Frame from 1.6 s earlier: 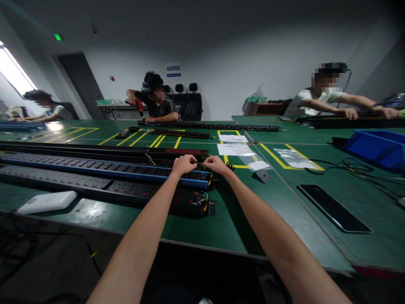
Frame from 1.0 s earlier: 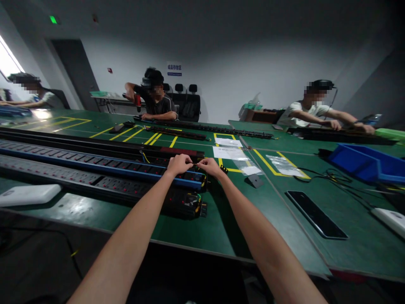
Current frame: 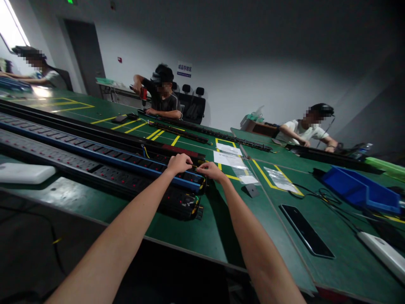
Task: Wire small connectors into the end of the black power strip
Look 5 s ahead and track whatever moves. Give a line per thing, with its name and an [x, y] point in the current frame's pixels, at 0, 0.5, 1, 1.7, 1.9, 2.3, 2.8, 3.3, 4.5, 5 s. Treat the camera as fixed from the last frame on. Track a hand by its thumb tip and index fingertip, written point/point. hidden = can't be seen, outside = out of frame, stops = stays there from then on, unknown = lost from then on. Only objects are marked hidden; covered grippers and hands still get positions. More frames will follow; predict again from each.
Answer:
small black connector block: [224, 175] [224, 175] [224, 175] hidden hidden hidden hidden [221, 174] [209, 177] [207, 176]
left hand: [191, 166]/[192, 164] [191, 166]/[192, 164] [175, 154]/[169, 153] [170, 152]/[162, 151] [170, 153]/[163, 151] [170, 156]/[164, 153] [170, 156]/[165, 154] [198, 163]/[195, 162] [196, 169]/[194, 166] [196, 169]/[194, 167]
right hand: [196, 169]/[197, 172] [195, 169]/[197, 171] [196, 169]/[197, 171] [196, 169]/[197, 171] [196, 170]/[198, 172] [195, 169]/[198, 172] [200, 165]/[201, 168] [228, 173]/[228, 169] [216, 182]/[211, 184] [208, 175]/[205, 177]

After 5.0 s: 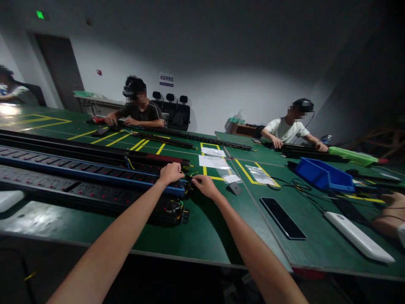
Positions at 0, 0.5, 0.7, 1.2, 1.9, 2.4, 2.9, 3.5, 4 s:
small black connector block: [192, 182] [215, 174] [212, 173] stops
right hand: [193, 180]/[191, 183] [218, 173]/[215, 177] [216, 173]/[215, 170] [198, 181]/[191, 173] [233, 179]/[234, 179] [229, 181]/[237, 182] [216, 177]/[218, 175] [202, 172]/[204, 170] [188, 172]/[190, 180]

